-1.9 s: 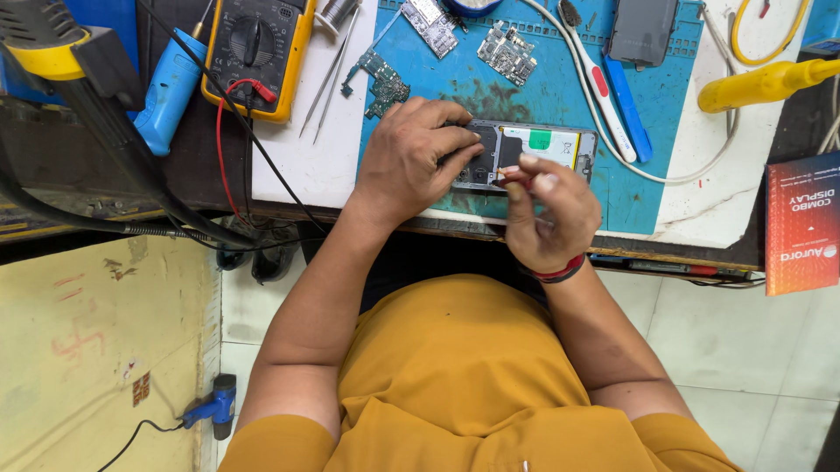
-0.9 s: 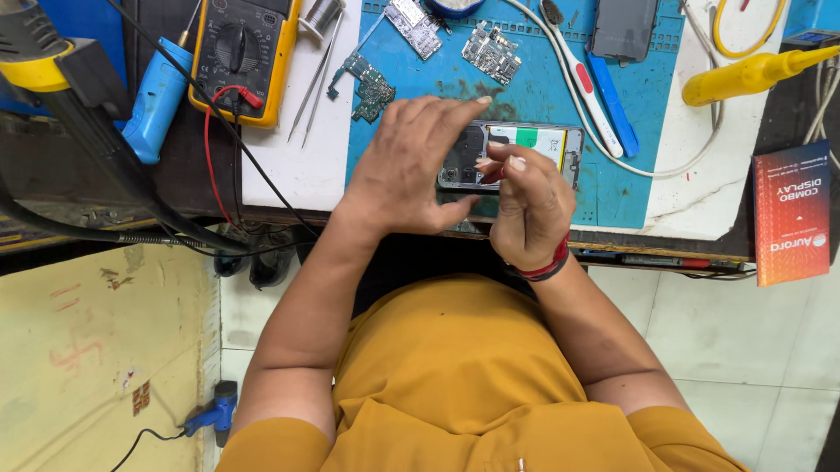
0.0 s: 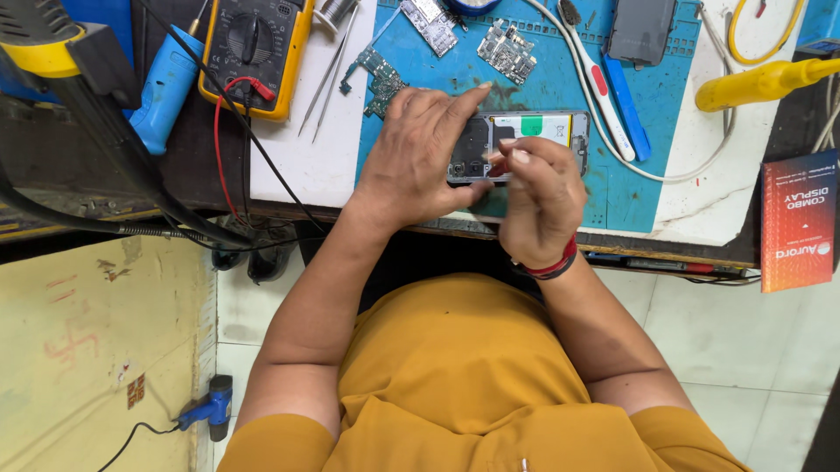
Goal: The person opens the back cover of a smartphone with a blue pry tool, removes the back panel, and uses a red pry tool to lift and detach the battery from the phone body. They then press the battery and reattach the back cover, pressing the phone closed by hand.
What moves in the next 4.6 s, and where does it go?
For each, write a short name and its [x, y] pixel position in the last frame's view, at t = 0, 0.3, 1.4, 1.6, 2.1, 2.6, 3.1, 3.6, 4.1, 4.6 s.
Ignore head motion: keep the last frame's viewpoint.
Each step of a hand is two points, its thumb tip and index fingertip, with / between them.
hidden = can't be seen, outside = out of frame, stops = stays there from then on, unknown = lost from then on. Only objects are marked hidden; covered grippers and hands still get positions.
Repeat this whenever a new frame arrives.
red precision screwdriver: [501, 167] [513, 157] hidden hidden hidden hidden [501, 157] [491, 146] hidden hidden
left hand: [486, 186]/[483, 84] [490, 189]/[493, 107] [427, 117]/[444, 85] [443, 180]/[444, 120] [458, 184]/[443, 112] [466, 184]/[451, 122] [468, 190]/[461, 152] [440, 153]/[440, 141] [447, 156]/[444, 145] [448, 84]/[469, 61]
right hand: [517, 164]/[513, 146] [527, 157]/[547, 129] [474, 176]/[474, 162] [473, 166]/[471, 154] [474, 165]/[469, 146] [483, 162]/[476, 143] [513, 155]/[541, 129] [502, 149]/[529, 124] [460, 159]/[485, 153] [453, 162]/[451, 154]

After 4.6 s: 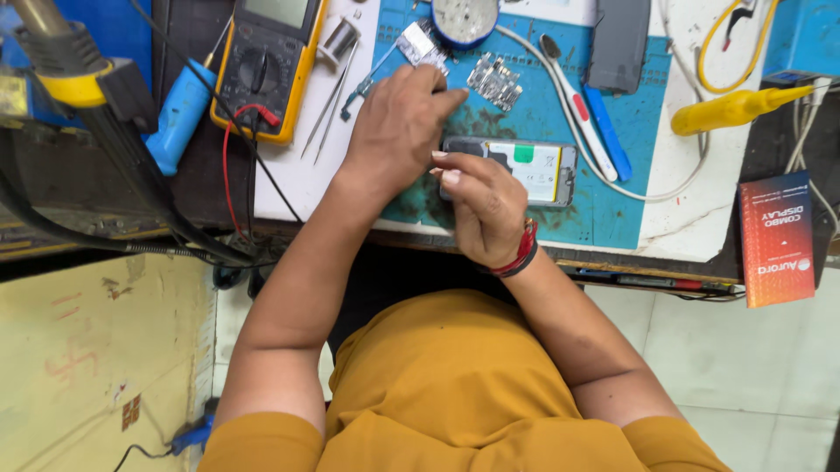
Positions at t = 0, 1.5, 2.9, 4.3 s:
left hand: [441, 111]/[461, 90] [449, 182]/[446, 171] [410, 140]/[417, 81] [449, 194]/[449, 174]
right hand: [446, 182]/[444, 175] [516, 180]/[546, 163] [449, 190]/[445, 182] [524, 159]/[549, 133]

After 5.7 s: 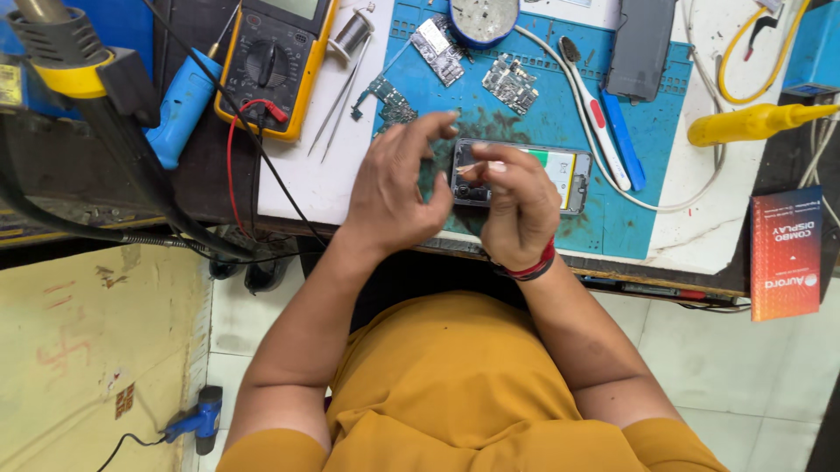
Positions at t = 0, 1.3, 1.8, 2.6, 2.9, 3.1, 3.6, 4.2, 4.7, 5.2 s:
red precision screwdriver: hidden [477, 175] [511, 158] [531, 187] [528, 184] [526, 188] [538, 185] [542, 170] [499, 140] [484, 145]
left hand: [442, 175]/[446, 111] [476, 211]/[461, 113] [472, 205]/[469, 160] [467, 190]/[467, 174] [473, 202]/[479, 180] [475, 204]/[480, 180] [485, 206]/[490, 184] [477, 192]/[474, 184] [448, 121]/[443, 73] [440, 122]/[436, 77]
right hand: [490, 176]/[493, 160] [490, 173]/[490, 152] [518, 163]/[551, 135] [542, 191]/[575, 171] [535, 186]/[569, 168] [536, 190]/[569, 170] [546, 189]/[582, 170] [554, 168]/[598, 149] [502, 138]/[535, 117] [461, 159]/[479, 148]

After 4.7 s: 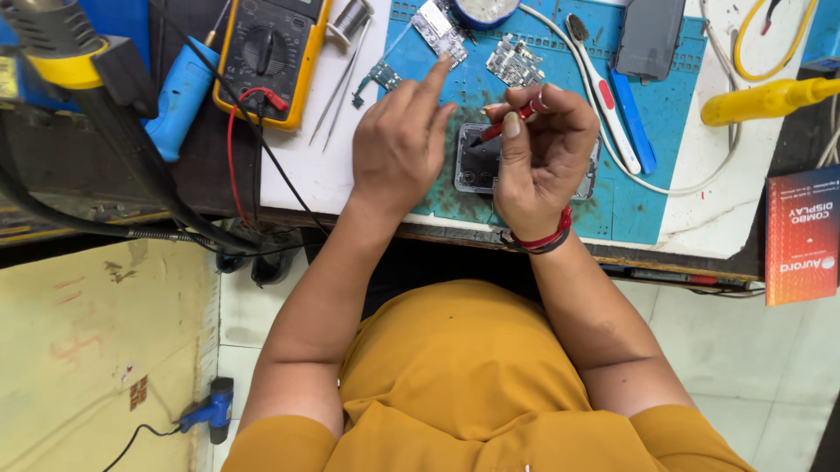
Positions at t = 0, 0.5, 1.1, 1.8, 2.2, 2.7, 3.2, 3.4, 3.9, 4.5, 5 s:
red precision screwdriver: [505, 125] [489, 130] [468, 137] [469, 140] [470, 141] [476, 123] [506, 107] [496, 109] [489, 107] [479, 104] [470, 114]
left hand: [452, 107]/[446, 56] [444, 107]/[439, 60] [438, 103]/[430, 58] [435, 108]/[427, 56] [447, 150]/[459, 76] [457, 156]/[470, 84] [456, 116]/[453, 109] [456, 115]/[456, 105] [443, 110]/[454, 55] [461, 152]/[460, 76] [460, 154]/[459, 77]
right hand: [508, 122]/[542, 99] [467, 145]/[485, 133] [472, 135]/[471, 114] [469, 134]/[465, 113] [481, 130]/[471, 114] [484, 131]/[490, 102] [522, 108]/[550, 80] [504, 107]/[531, 75] [464, 127]/[465, 112] [475, 102]/[481, 72] [476, 97]/[469, 73]

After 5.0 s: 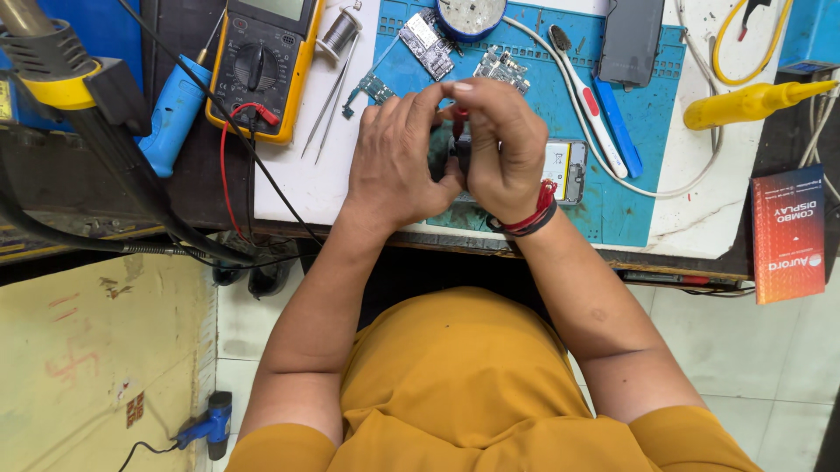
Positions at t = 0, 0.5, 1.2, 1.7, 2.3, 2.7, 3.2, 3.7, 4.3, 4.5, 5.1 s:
opened smartphone with exposed battery: [516, 169] [516, 169] [516, 169] [516, 169] [516, 169] [514, 171] [478, 176] stops
red precision screwdriver: [458, 123] [462, 117] [492, 104] [484, 107] [577, 107] [633, 153] [593, 138] [587, 138] [572, 126] stops
left hand: [451, 162]/[447, 88] [451, 164]/[444, 84] [453, 163]/[449, 87] [464, 159]/[455, 116] [451, 119]/[458, 103] [488, 213]/[484, 105] [461, 216]/[455, 144] [526, 211]/[521, 188] stops
right hand: [463, 107]/[455, 84] [469, 109]/[463, 85] [499, 99]/[521, 69] [498, 102]/[522, 72] [594, 110]/[639, 89] [652, 155]/[701, 142] [609, 140]/[651, 117] [599, 137]/[642, 115] [575, 116]/[587, 96] [591, 122]/[608, 94] [586, 120]/[604, 91]

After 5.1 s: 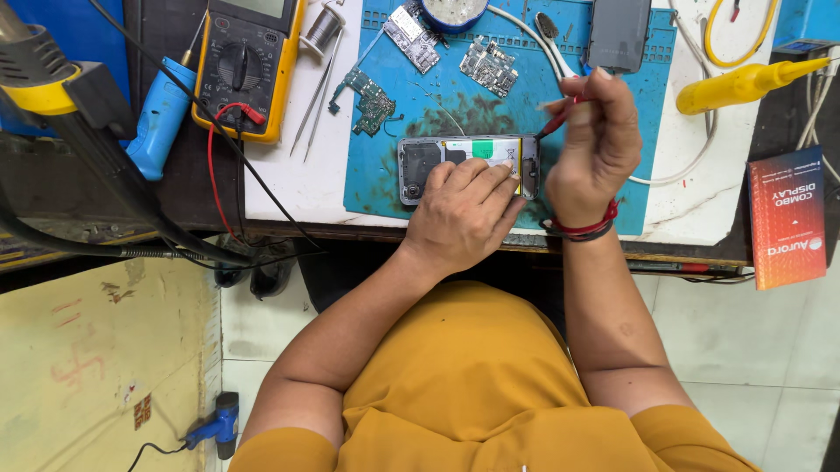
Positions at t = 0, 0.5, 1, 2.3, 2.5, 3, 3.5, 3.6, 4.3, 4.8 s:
red precision screwdriver: [560, 118] [563, 120] [569, 111] [555, 109] [552, 111] [551, 107] [545, 115] [553, 102] [587, 142] [571, 145]
left hand: [519, 203]/[513, 178] [519, 204]/[514, 180] [519, 186]/[516, 167] [503, 165]/[498, 149] [449, 109]/[445, 89] [515, 183]/[517, 158] [518, 183]/[515, 160] [517, 185]/[516, 160] [517, 182]/[513, 168] [515, 185]/[510, 176]
right hand: [576, 108]/[594, 78] [580, 107]/[589, 78] [585, 114]/[613, 80] [547, 117]/[564, 93] [559, 115]/[571, 89] [544, 112]/[557, 86] [566, 110]/[574, 79] [563, 111]/[579, 73] [602, 140]/[648, 114] [577, 142]/[616, 120]

